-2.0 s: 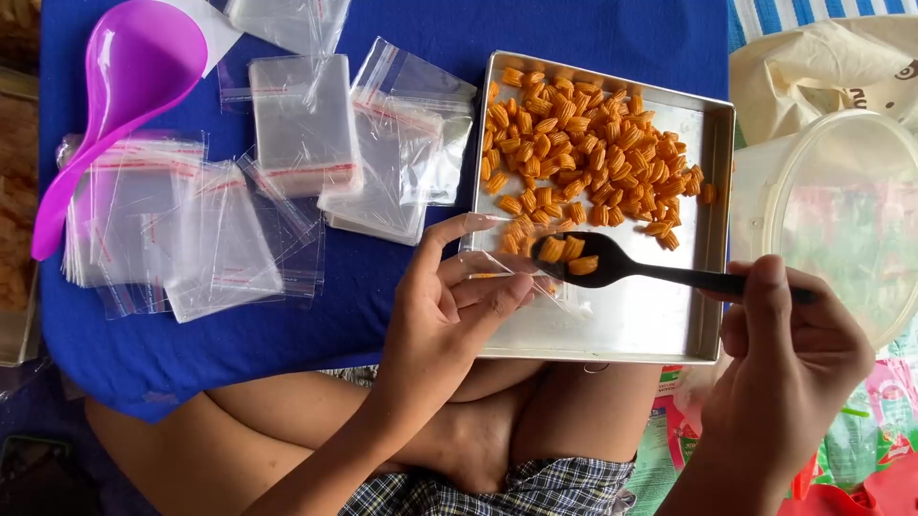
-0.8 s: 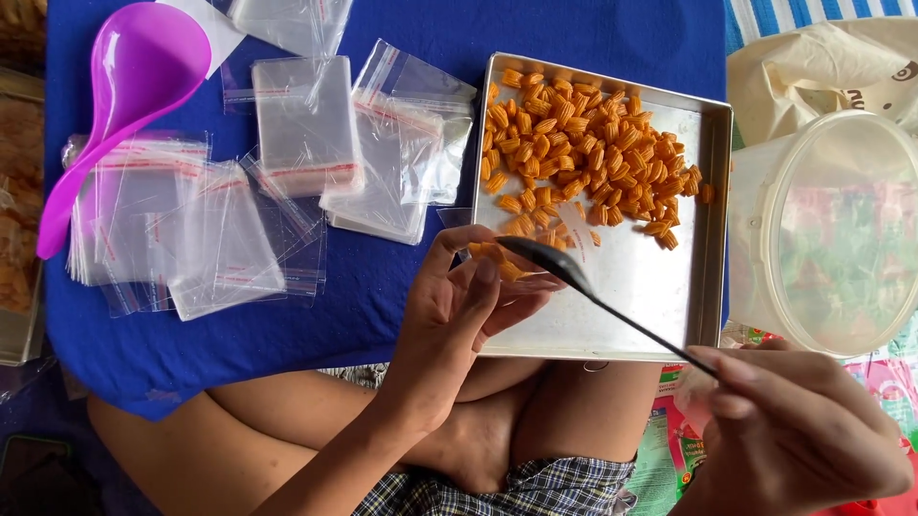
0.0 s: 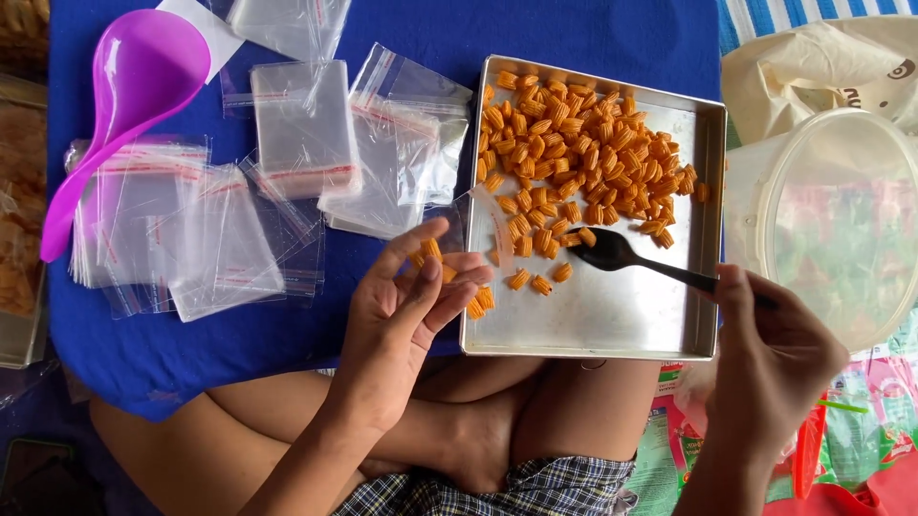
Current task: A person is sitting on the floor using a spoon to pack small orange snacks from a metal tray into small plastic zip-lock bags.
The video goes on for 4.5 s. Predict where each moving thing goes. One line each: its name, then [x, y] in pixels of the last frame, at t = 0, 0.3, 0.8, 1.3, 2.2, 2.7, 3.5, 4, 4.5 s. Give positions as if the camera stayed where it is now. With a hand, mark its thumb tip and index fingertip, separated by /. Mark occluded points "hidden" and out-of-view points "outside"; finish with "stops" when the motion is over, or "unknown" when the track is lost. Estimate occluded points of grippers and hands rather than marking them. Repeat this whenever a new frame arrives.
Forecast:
black plastic spoon: [663, 268] [610, 258] [579, 253] [699, 258] [665, 295] [674, 301] [638, 300] [624, 324] [652, 322]
small clear plastic bag: [459, 244] [458, 250] [475, 254] [484, 263] [488, 278] [493, 278] [506, 291] stops
spoonful of orange snacks: [433, 261] [430, 264] [440, 266] [453, 269] [471, 284] [474, 288] [484, 298] stops
spoonful of orange snacks: hidden [524, 243] [497, 242] [609, 232] [552, 271] [562, 275] [530, 294] [513, 282] [521, 306]
left hand: [440, 277]/[440, 224] [430, 274]/[448, 253] [451, 276]/[465, 260] [465, 277]/[479, 260] [476, 289]/[499, 268] [475, 287]/[502, 269] [499, 302]/[518, 274] [501, 303]/[507, 273] [501, 321]/[503, 288]
right hand: [729, 273]/[738, 268] [666, 250]/[665, 248] [634, 247]/[626, 239] [793, 258]/[776, 254] [766, 287]/[760, 281] [775, 295]/[777, 295] [723, 282]/[721, 273] [695, 377]/[723, 346] [759, 364]/[771, 330]

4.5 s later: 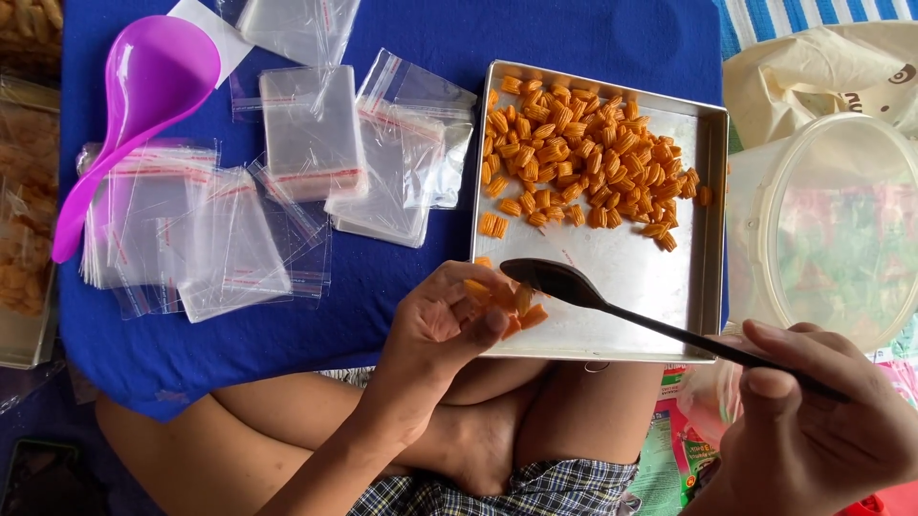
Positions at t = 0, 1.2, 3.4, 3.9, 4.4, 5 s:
black plastic spoon: [653, 324] [709, 346] [747, 299] [743, 297] [748, 302] [738, 304]
small clear plastic bag: [514, 294] [516, 313] hidden hidden hidden hidden
small clear plastic bag: hidden hidden hidden hidden [149, 239] [174, 229]
spoonful of orange snacks: [488, 297] [509, 320] hidden hidden hidden hidden
spoonful of orange snacks: [522, 307] [534, 322] hidden hidden hidden hidden
left hand: [503, 322]/[505, 290] [528, 349]/[528, 309] unknown
right hand: [759, 365]/[771, 331] outside/[871, 378] [891, 327]/[846, 324] [879, 316]/[837, 319] [886, 322]/[852, 329] [865, 315]/[842, 325]

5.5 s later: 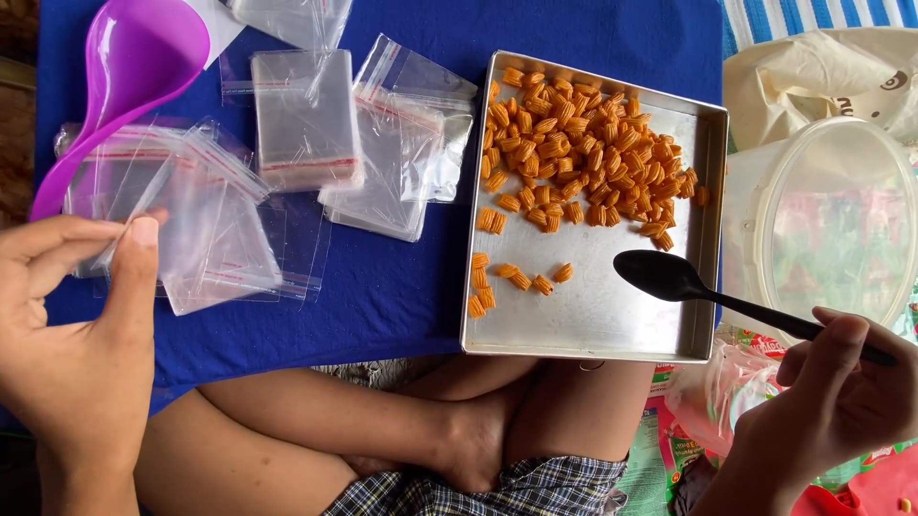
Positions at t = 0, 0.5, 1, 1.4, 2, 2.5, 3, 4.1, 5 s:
small clear plastic bag: [175, 204] [163, 225] [178, 231] [213, 256] [224, 263] stops
small clear plastic bag: hidden hidden hidden hidden [144, 200] [140, 191] [197, 193] [347, 280] [393, 324]
left hand: [145, 227]/[97, 230] [147, 229]/[110, 220] [167, 251]/[153, 232] [192, 272]/[168, 229] [154, 270]/[157, 207] [93, 228]/[87, 195] [168, 255]/[120, 210] [347, 304]/[333, 250] [384, 349]/[386, 352]
right hand: [859, 317]/[835, 327] [854, 317]/[835, 331] [849, 309]/[825, 325] [842, 307]/[817, 324] [841, 307]/[815, 322] [836, 303]/[811, 318] [834, 300]/[809, 314] [826, 296]/[802, 311] [824, 297]/[801, 309]

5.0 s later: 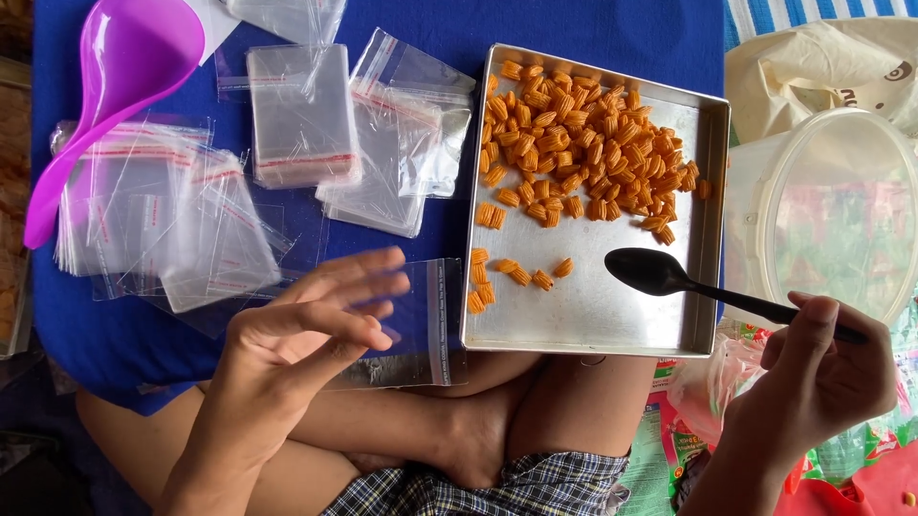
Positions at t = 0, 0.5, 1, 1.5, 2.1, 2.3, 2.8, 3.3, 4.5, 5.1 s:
small clear plastic bag: [387, 324] [385, 294] [402, 313] [395, 308] [392, 316] [392, 317] [394, 314] [404, 331] [396, 319] [396, 315]
left hand: [378, 349]/[380, 352] [380, 326]/[381, 285] [389, 336]/[397, 318] [389, 335]/[393, 312] [398, 336]/[401, 302] [396, 337]/[399, 304] [398, 344]/[404, 336] [417, 379]/[416, 297] [387, 323]/[392, 300] [386, 312]/[388, 284]
right hand: [827, 295]/[803, 308] [824, 294]/[802, 307] [822, 293]/[800, 307] [824, 294]/[799, 308] [824, 293]/[800, 307] [824, 292]/[799, 305] [818, 287]/[793, 302] [817, 288]/[793, 302] [812, 288]/[788, 303] [801, 281]/[784, 292]

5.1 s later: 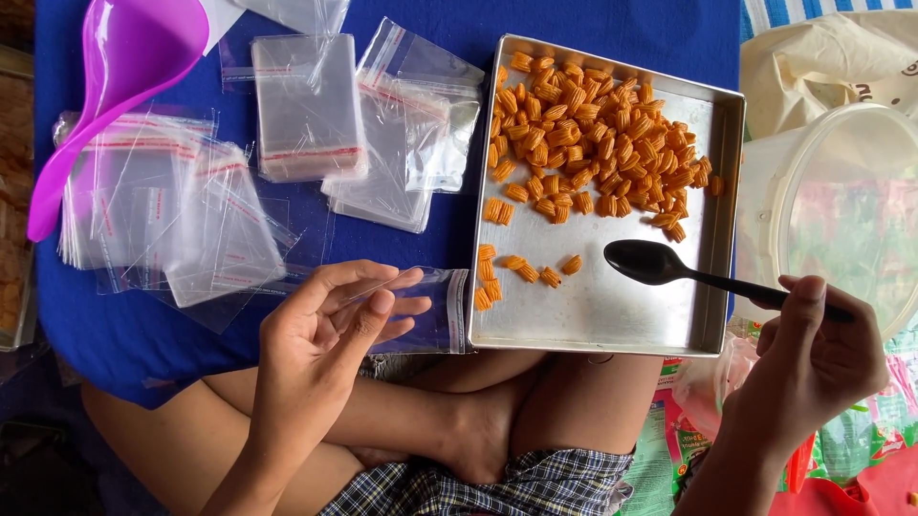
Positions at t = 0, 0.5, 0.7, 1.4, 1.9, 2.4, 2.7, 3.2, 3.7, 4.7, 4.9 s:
black plastic spoon: [721, 282] [717, 281] [734, 276] [784, 280] [711, 230] [766, 261] [747, 289] [703, 283] [679, 253] [676, 248] [695, 260]
small clear plastic bag: [402, 310] [403, 308] [403, 308] [403, 303] [429, 284] [495, 263] [519, 269] [533, 275] [548, 236] [570, 238] [577, 247]
spoonful of orange snacks: hidden hidden hidden [662, 211] [651, 201] [692, 232] [661, 269] [609, 265] [598, 244] [588, 242] [597, 248]
left hand: [391, 306]/[393, 278] [388, 303]/[393, 271] [386, 302]/[394, 271] [385, 296]/[394, 267] [421, 276]/[430, 243] [491, 253]/[496, 222] [515, 260]/[519, 228] [532, 264]/[537, 233] [567, 239]/[558, 190] [578, 251]/[559, 188] [582, 263]/[577, 218]
right hand: [816, 279]/[798, 291] [808, 279]/[788, 286] [828, 278]/[808, 285] [885, 290]/[865, 292] [791, 233]/[769, 237] [880, 273]/[845, 276] [874, 281]/[838, 293] [820, 270]/[787, 282] [785, 238]/[750, 247] [783, 227]/[757, 233] [839, 260]/[808, 258]

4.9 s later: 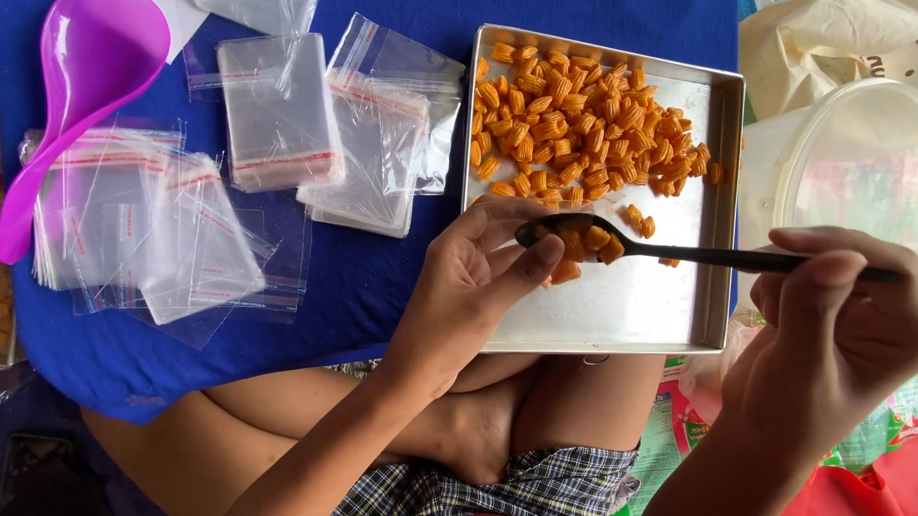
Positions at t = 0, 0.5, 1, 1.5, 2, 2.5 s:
black plastic spoon: [681, 254] [706, 285] [713, 291] [715, 290] [758, 296] [821, 294]
small clear plastic bag: [552, 247] [576, 267] [590, 268] [573, 263] [553, 272] [543, 270]
spoonful of orange snacks: [581, 244] [590, 277] [580, 275] [567, 274] [555, 286] [544, 282]
left hand: [556, 264]/[553, 215] [579, 317]/[582, 247] [581, 318]/[588, 238] [561, 312]/[560, 239] [552, 308]/[559, 269] [539, 300]/[534, 264]
right hand: [832, 251]/[801, 248] [904, 294]/[874, 256] [917, 306]/[905, 260] [897, 323]/[865, 310] outside/[875, 373] outside/[904, 403]

